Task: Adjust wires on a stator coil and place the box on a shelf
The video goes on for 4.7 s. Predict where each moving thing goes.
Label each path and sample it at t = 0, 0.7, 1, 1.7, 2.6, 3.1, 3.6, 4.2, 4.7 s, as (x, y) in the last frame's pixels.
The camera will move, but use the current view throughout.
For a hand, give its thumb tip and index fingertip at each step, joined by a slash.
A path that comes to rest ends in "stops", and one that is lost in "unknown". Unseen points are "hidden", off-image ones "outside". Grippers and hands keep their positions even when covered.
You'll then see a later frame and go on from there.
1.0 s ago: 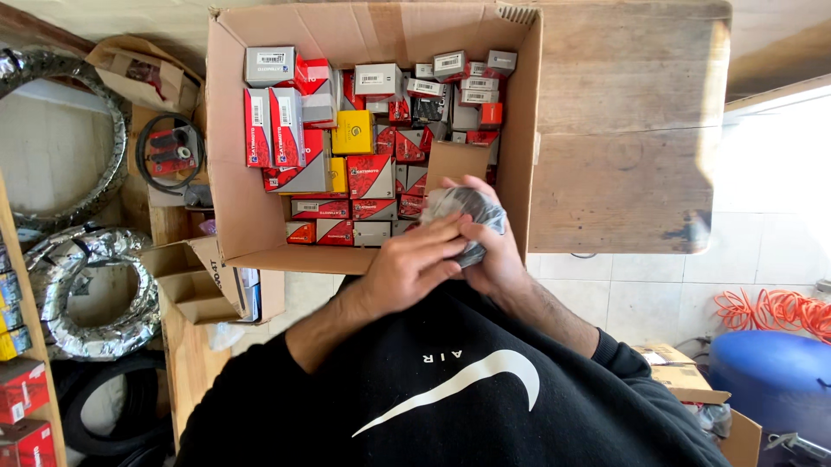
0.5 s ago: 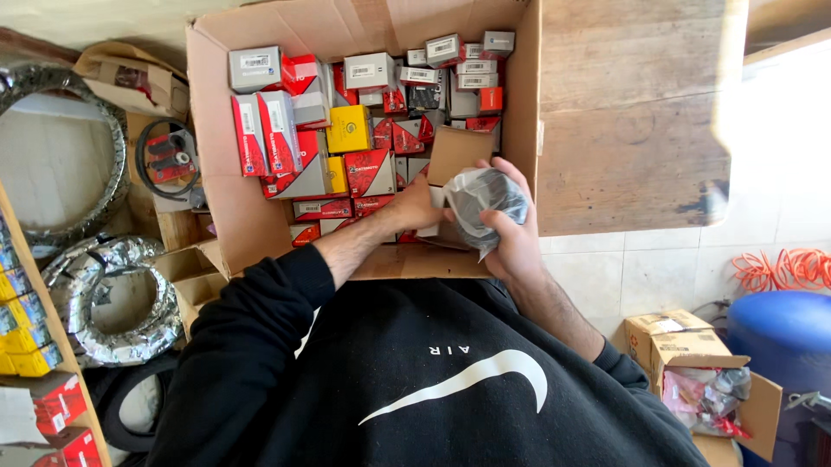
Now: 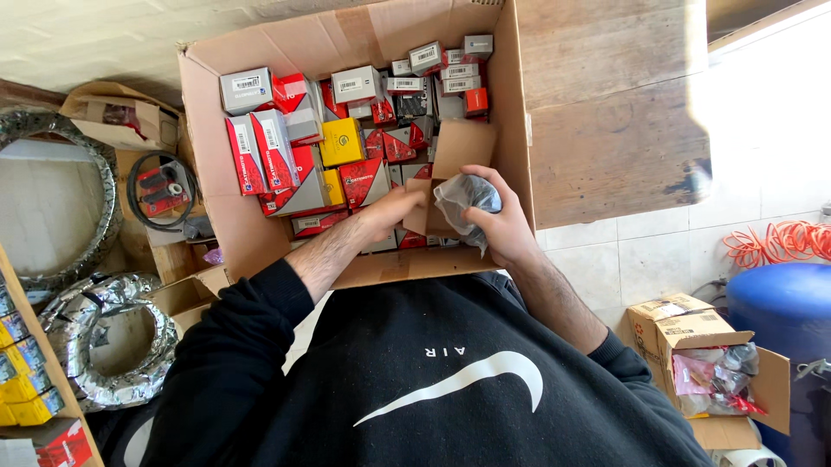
stator coil in clear plastic bag: (465, 205) (395, 228) (385, 218) (380, 206) (399, 232) (382, 231) (364, 239) hidden hidden
red and gray Catimoto box: (443, 201) (428, 198) (403, 197) (395, 194) (402, 232) (380, 230) (362, 239) (348, 242) (388, 231)
left hand: (426, 205)/(427, 197) (392, 230)/(396, 216) (374, 229)/(364, 182) (380, 236)/(356, 184) (359, 237)/(369, 190) (357, 231)/(345, 183) (353, 268)/(323, 190) (333, 258)/(312, 188) (382, 263)/(342, 186)
right hand: (467, 216)/(468, 165) (384, 259)/(393, 208) (366, 245)/(383, 206) (381, 239)/(377, 227) (410, 233)/(428, 176) (364, 282)/(410, 170) (353, 277)/(404, 176) (354, 305)/(364, 210) (403, 268)/(398, 204)

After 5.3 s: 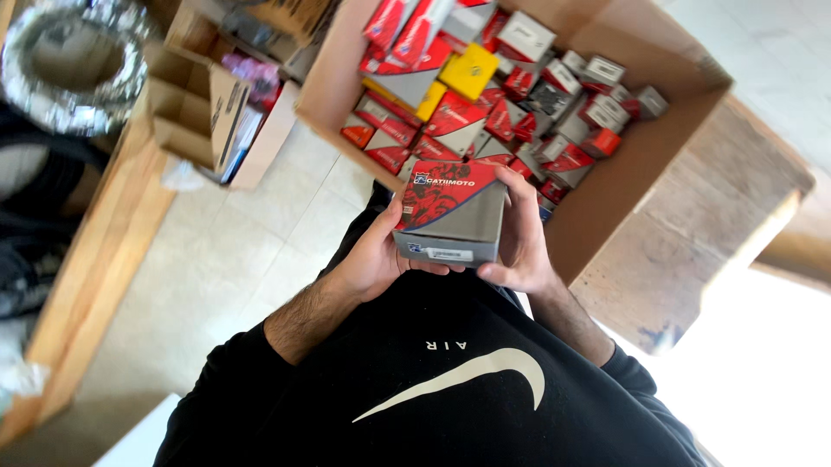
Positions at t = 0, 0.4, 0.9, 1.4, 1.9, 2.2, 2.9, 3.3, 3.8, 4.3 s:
red and gray Catimoto box: (451, 213) (389, 234) (183, 303) (31, 384) outside outside outside outside outside outside
left hand: (399, 200)/(442, 187) (334, 241)/(357, 205) (151, 325)/(175, 270) (15, 417)/(38, 363) outside outside outside outside outside outside
right hand: (469, 284)/(500, 165) (412, 286)/(404, 198) (187, 336)/(157, 274) (43, 411)/outside outside outside outside outside outside outside

